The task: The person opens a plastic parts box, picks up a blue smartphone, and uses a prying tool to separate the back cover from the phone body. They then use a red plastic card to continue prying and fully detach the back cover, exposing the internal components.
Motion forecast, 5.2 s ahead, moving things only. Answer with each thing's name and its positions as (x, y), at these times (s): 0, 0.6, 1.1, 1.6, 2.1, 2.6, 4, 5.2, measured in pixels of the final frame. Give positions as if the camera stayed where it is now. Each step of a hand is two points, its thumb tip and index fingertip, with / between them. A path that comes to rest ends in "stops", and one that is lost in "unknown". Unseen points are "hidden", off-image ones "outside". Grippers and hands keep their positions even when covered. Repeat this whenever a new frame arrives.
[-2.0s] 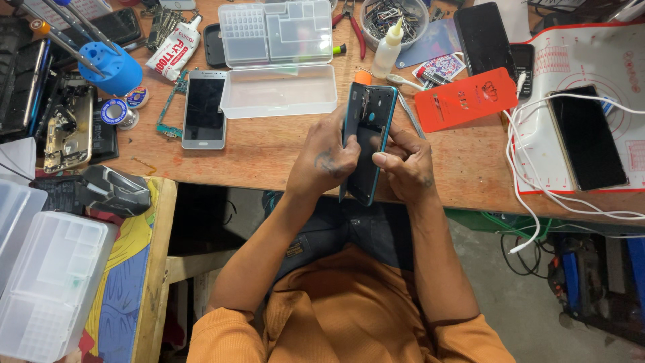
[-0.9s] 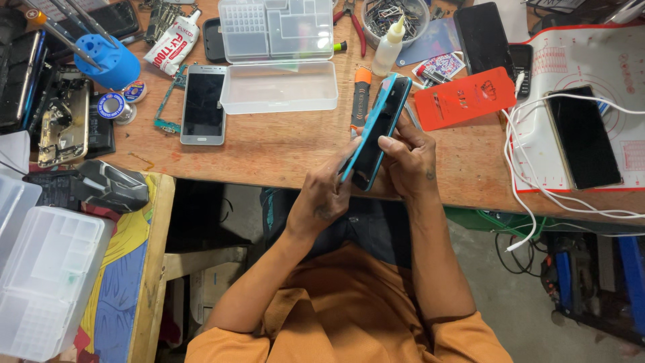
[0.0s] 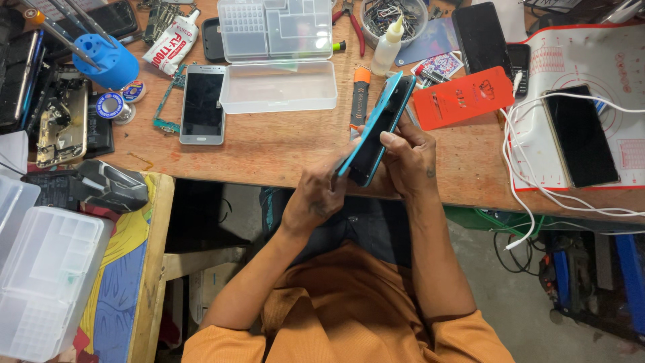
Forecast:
blue phone back cover with gray inside: (371, 123) (372, 126) (381, 119) (380, 118) (376, 119) (376, 120) (368, 124) (357, 117)
left hand: (351, 170)/(353, 146) (342, 174)/(359, 141) (338, 183)/(355, 141) (345, 168)/(356, 140) (349, 165)/(350, 137) (339, 159)/(347, 143) (348, 158)/(353, 133) (345, 147)/(346, 122)
right hand: (383, 137)/(375, 109) (381, 139)/(374, 116) (394, 131)/(381, 112) (395, 131)/(382, 113) (392, 132)/(381, 113) (390, 136)/(378, 117) (389, 142)/(373, 122) (365, 153)/(366, 122)

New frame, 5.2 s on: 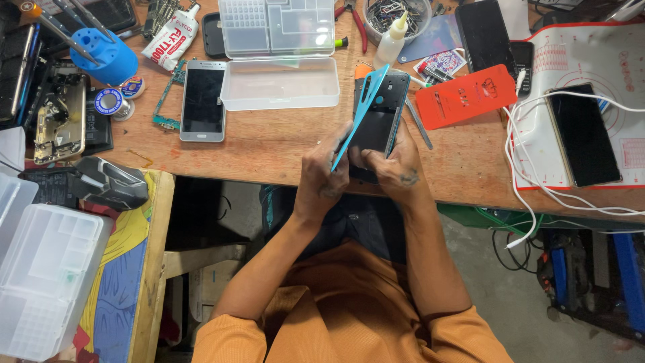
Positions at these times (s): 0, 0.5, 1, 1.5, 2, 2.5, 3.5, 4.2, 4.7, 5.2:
blue smartphone body: (380, 123) (395, 123) (379, 120) (373, 122) (372, 124) (371, 126) (368, 128) stops
blue phone back cover with gray inside: (360, 116) (375, 124) (363, 114) (347, 115) (346, 118) (339, 123) (332, 127) (329, 129) stops
left hand: (348, 146)/(349, 121) (359, 188)/(357, 119) (363, 137)/(348, 92) (353, 123)/(354, 113) (348, 128)/(351, 123) (350, 116)/(346, 117) (342, 110)/(341, 110) (346, 108)/(344, 103) (341, 109)/(341, 105) (339, 113)/(337, 113)

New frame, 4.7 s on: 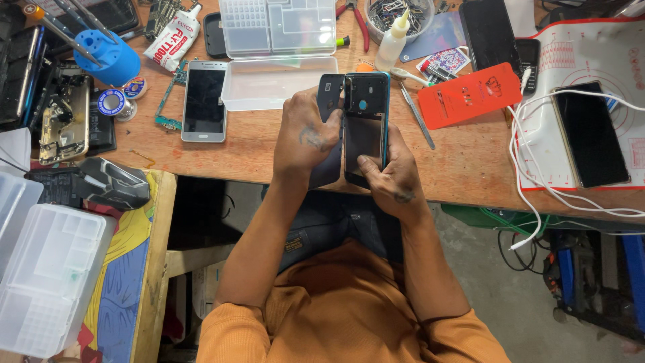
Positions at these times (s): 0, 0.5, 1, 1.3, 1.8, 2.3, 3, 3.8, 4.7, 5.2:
blue smartphone body: (367, 129) (369, 130) (370, 131) (369, 131) (363, 134) (362, 133) (365, 135) (372, 132) (379, 129) (411, 123)
blue phone back cover with gray inside: (326, 131) (325, 132) (321, 132) (320, 133) (323, 140) (321, 140) (318, 140) (318, 135) (300, 133) (310, 164)
left hand: (340, 109)/(340, 104) (338, 112)/(337, 112) (337, 113)/(337, 109) (335, 114)/(337, 112) (340, 85)/(338, 75) (329, 81)/(337, 78) (333, 87)/(334, 78) (334, 118)/(331, 101) (305, 110)/(307, 96) (313, 141)/(317, 142)
right hand: (359, 157)/(362, 121) (363, 158)/(364, 131) (365, 159)/(369, 131) (365, 159)/(368, 126) (355, 163)/(359, 138) (355, 160)/(360, 133) (360, 164)/(365, 132) (370, 163)/(375, 123) (374, 152)/(380, 113) (409, 142)/(416, 111)

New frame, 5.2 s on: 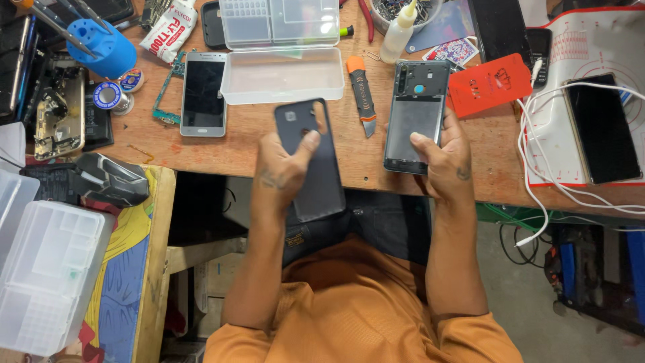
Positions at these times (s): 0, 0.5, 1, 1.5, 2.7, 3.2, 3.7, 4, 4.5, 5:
blue smartphone body: (416, 117) (392, 129) (375, 126) (314, 137) stops
blue phone back cover with gray inside: (310, 159) (338, 158) (343, 144) (336, 148) (383, 135) (378, 112) (374, 106) stops
metal tweezers: (424, 111) (424, 111) (424, 111) (405, 98) (415, 100) (419, 105) (424, 109) (428, 140) (417, 141) (413, 138)
orange and black utility knife: (362, 96) (359, 81) (349, 73) stops
left hand: (314, 135)/(319, 136) (340, 137)/(337, 124) (341, 121)/(338, 115) (330, 124)/(334, 118) (381, 119)/(381, 104) (376, 105)/(366, 81) (388, 126)/(384, 118) (381, 125)/(376, 119) (380, 127)/(380, 115) (381, 127)/(382, 119)
right hand: (413, 136)/(421, 104) (390, 140)/(412, 93) (370, 140)/(384, 109) (387, 126)/(400, 118) (411, 113)/(420, 105) (412, 123)/(412, 115) (414, 125)/(412, 112) (428, 150)/(426, 136) (427, 161)/(412, 141) (421, 155)/(408, 137)

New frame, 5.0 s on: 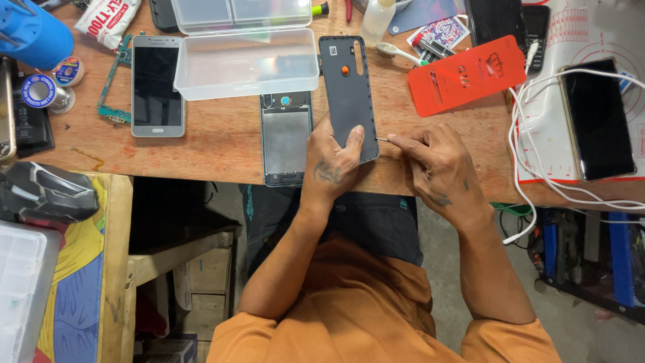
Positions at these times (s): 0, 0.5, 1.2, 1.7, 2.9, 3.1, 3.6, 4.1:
right hand: (403, 154)/(389, 135) (403, 149)/(392, 135) (393, 147)/(393, 135) (398, 147)/(392, 139) (401, 152)/(387, 138) (395, 157)/(386, 140) (387, 152)/(388, 139) (397, 134)/(395, 130)

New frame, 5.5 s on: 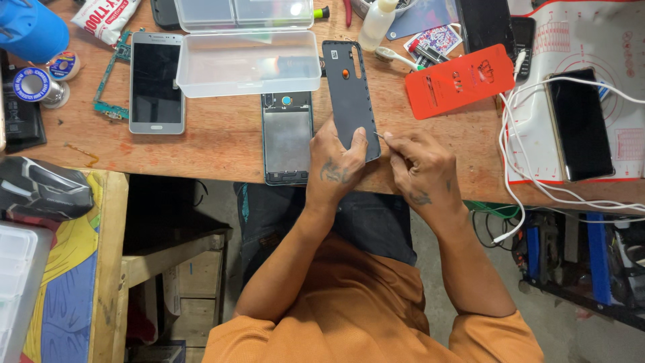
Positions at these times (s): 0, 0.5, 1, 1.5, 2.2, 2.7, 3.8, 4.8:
metal tweezers: (391, 142) (390, 142) (391, 136) (394, 140) (398, 137) (411, 131) (393, 140) (399, 140)
right hand: (393, 151)/(387, 136) (392, 150)/(385, 136) (400, 147)/(390, 132) (393, 139)/(389, 130) (395, 139)/(396, 130) (403, 129)/(409, 122) (388, 146)/(384, 129) (390, 140)/(394, 130)

